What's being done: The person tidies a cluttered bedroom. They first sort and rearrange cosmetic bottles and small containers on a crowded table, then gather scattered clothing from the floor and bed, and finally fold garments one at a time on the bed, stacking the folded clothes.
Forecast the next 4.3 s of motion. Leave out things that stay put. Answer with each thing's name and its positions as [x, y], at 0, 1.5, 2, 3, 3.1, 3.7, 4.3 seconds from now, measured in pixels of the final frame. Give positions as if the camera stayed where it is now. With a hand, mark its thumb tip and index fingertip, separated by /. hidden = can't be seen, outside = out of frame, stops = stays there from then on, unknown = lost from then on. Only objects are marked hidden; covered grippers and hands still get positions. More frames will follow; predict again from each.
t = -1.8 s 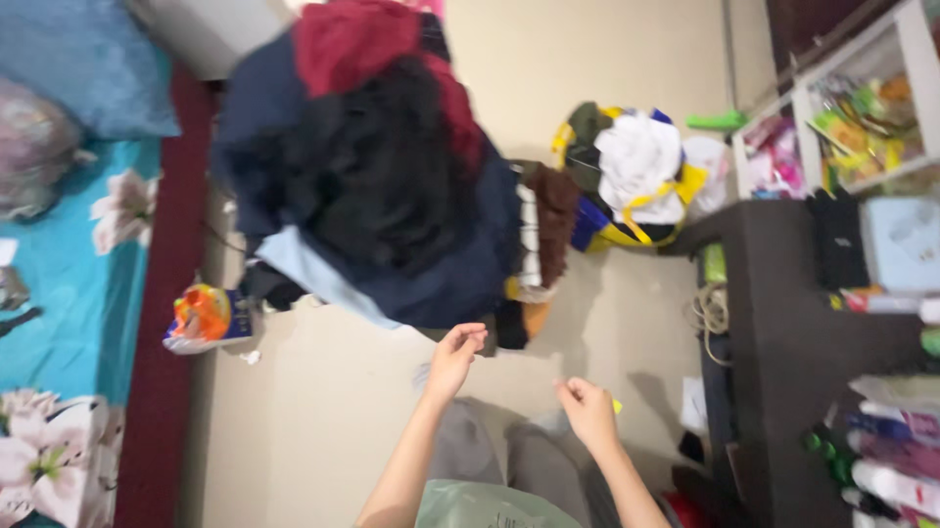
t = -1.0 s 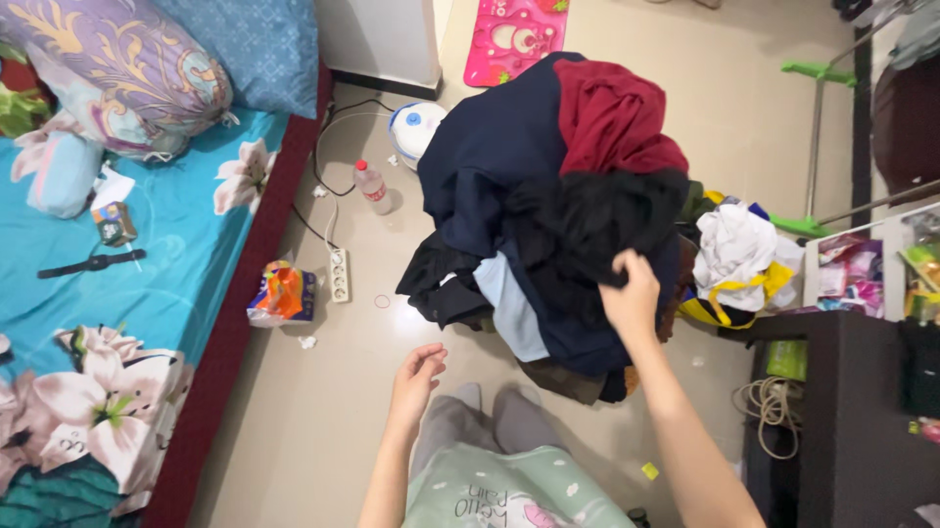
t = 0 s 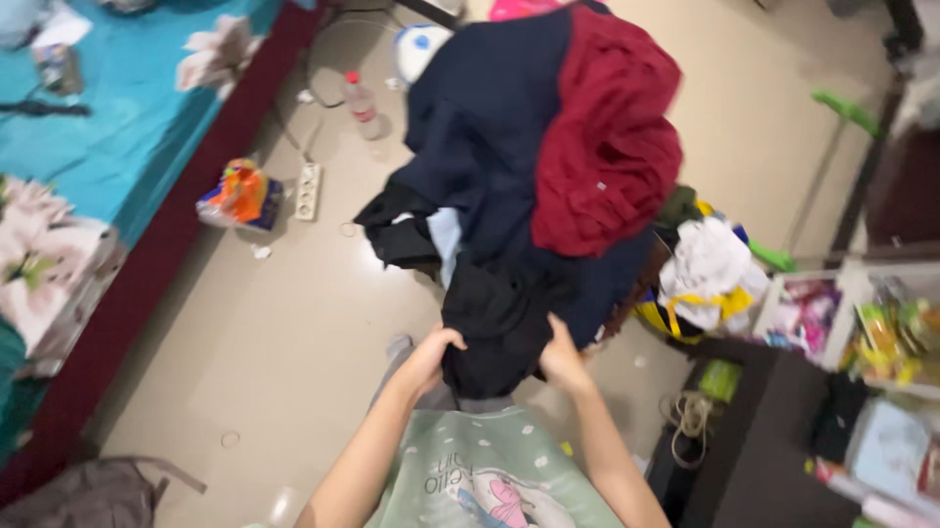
black shorts: [499, 323] [44, 345] outside outside outside outside outside
left hand: [462, 339]/[478, 322] [48, 378]/[75, 365] [2, 401]/outside outside outside outside outside
right hand: [520, 332]/[524, 308] outside outside outside outside outside outside

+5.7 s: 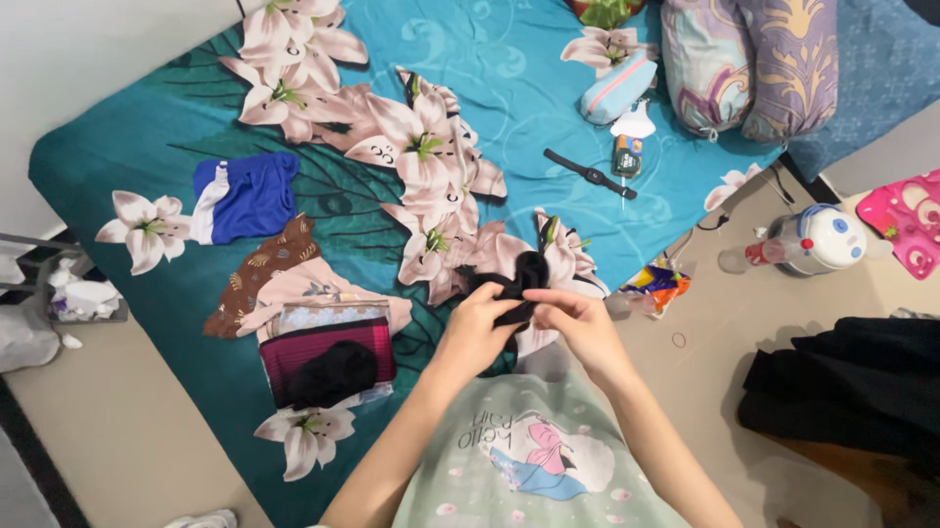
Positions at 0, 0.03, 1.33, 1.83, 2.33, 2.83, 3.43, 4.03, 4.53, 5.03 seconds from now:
black shorts: [510, 286] [514, 285] [496, 288] [512, 164] [488, 255] [490, 219] stops
black smartwatch: [595, 176] [595, 176] [595, 176] [595, 176] [595, 176] [595, 176] [595, 176] [583, 171] [572, 190] [611, 187]
small orange and green box: [627, 155] [627, 155] [627, 155] [627, 155] [627, 155] [627, 155] [625, 157] [645, 180] [596, 178] [628, 224]
light blue tail comb: [623, 191] [623, 191] [623, 191] [623, 191] [623, 191] [623, 191] [623, 191] [623, 191] [602, 188] [623, 223]
left hand: [525, 327]/[523, 303] [521, 323]/[523, 303] [444, 276]/[454, 267] [453, 170]/[465, 164] [445, 328]/[458, 318] [450, 229]/[453, 221] [581, 191]/[569, 201] [581, 181]/[576, 188] [560, 189]/[560, 195] [609, 193]/[609, 204]
right hand: [540, 313]/[529, 294] [540, 316]/[527, 292] [541, 311]/[558, 303] [562, 182]/[557, 156] [530, 330]/[524, 307] [516, 219]/[521, 199] [622, 164]/[647, 164] [645, 181]/[646, 183] [595, 178]/[599, 186] [633, 233]/[626, 224]

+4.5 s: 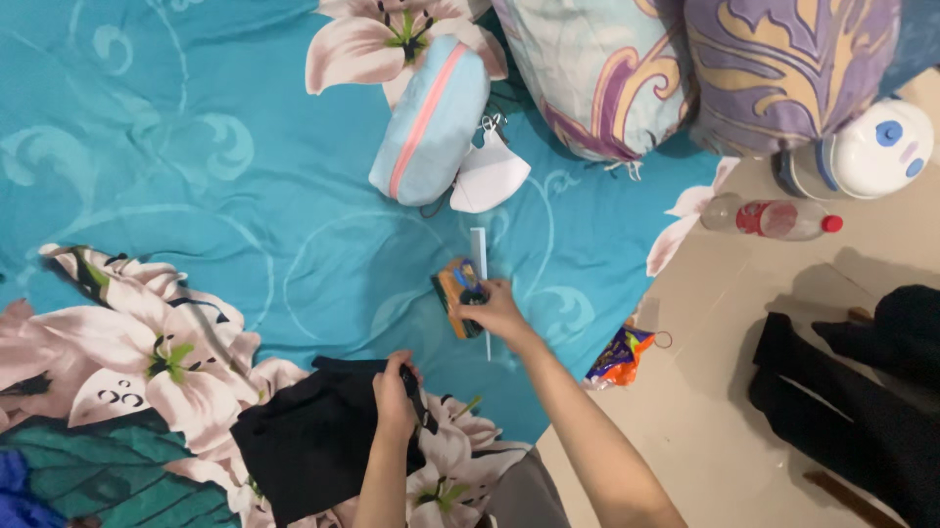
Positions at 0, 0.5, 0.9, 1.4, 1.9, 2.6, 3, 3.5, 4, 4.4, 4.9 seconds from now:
black smartwatch: [411, 386] [446, 442] outside outside outside outside outside outside outside outside outside
small orange and green box: [460, 298] [502, 496] outside outside outside outside outside outside outside outside outside
light blue tail comb: [482, 286] [504, 437] [485, 494] outside outside outside outside outside outside outside outside
left hand: [404, 354]/[410, 357] [460, 414]/[471, 412] [496, 509]/[507, 503] outside outside outside outside outside outside outside outside
right hand: [453, 312]/[473, 290] [507, 525]/[505, 453] outside/[520, 512] outside outside outside outside outside outside outside outside

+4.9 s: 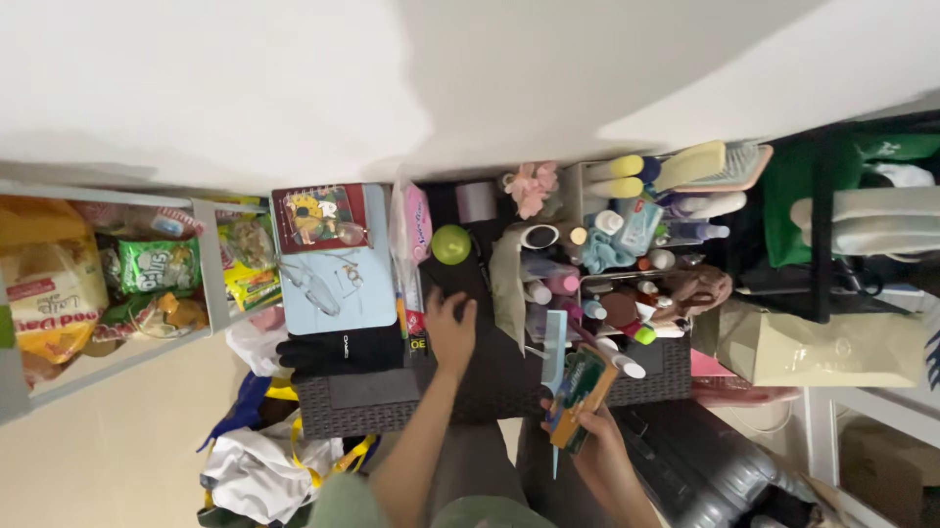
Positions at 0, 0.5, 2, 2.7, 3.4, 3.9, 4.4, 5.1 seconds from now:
small orange and green box: [579, 396] [607, 415] [472, 306] [472, 306] [472, 306] [472, 306] hidden hidden
light blue tail comb: [554, 381] [504, 397] [599, 396] [728, 187] hidden hidden hidden hidden
left hand: [474, 305]/[463, 294] [493, 372]/[505, 368] [562, 412]/[558, 405] [654, 365]/[651, 359] [619, 381]/[612, 372] outside outside outside
right hand: [583, 409]/[571, 384] [614, 429]/[590, 397] [662, 388]/[657, 368] [724, 192]/[718, 181] [681, 169]/[681, 160] [544, 518]/[527, 517] outside outside

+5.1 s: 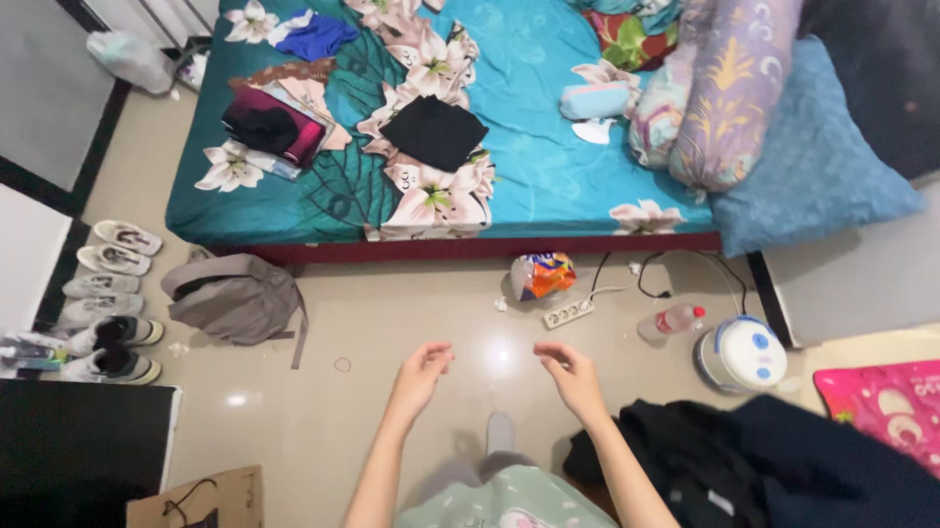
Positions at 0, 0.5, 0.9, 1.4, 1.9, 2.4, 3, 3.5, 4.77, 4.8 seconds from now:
light blue pouch with pink zipper: [595, 101] [595, 101] [595, 101] [599, 88] [601, 93] [538, 48] [521, 65] [564, 169] outside outside
white face mask with strap: [592, 132] [592, 132] [592, 132] [592, 132] [582, 155] [576, 126] [579, 92] [495, 259] outside outside
left hand: [447, 358]/[450, 350] [425, 209]/[427, 219] [512, 125]/[512, 132] [581, 95]/[577, 89] [580, 90]/[579, 90] [525, 61]/[520, 60] [495, 79]/[494, 77] [539, 171]/[539, 171] outside outside
right hand: [545, 358]/[537, 349] [512, 201]/[517, 213] [555, 165]/[547, 173] [590, 145]/[590, 148] [597, 154]/[604, 159] [586, 129]/[588, 132] [588, 110]/[576, 114] [535, 280]/[522, 277] outside outside

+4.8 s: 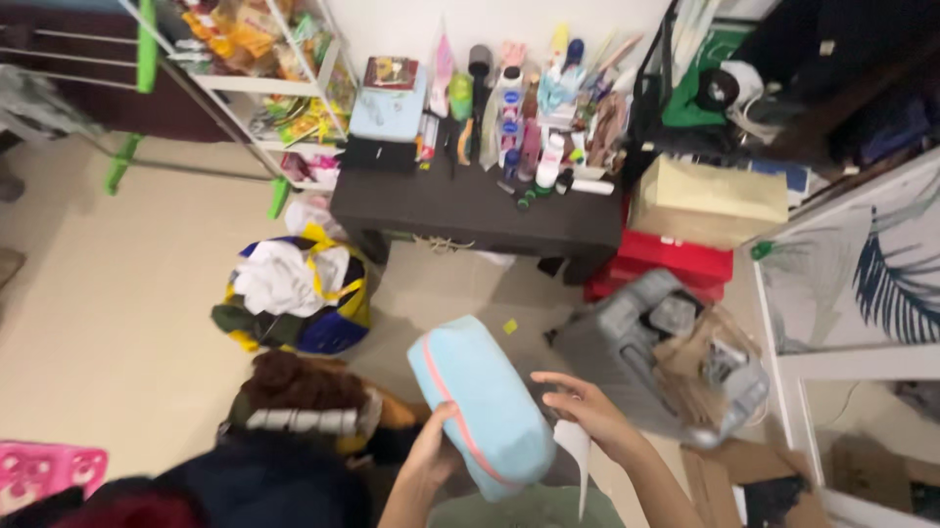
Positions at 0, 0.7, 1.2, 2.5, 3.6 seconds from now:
light blue pouch with pink zipper: [479, 405] [451, 157] [456, 145] [565, 190] hidden
white face mask with strap: [574, 455] [548, 223] [523, 219] [628, 475] outside
left hand: [454, 394]/[472, 387] [438, 209]/[446, 219] [442, 198]/[447, 210] [621, 434]/[621, 457] outside
right hand: [545, 390]/[534, 370] [559, 192]/[554, 190] [541, 192]/[538, 192] [693, 515]/[677, 484] outside

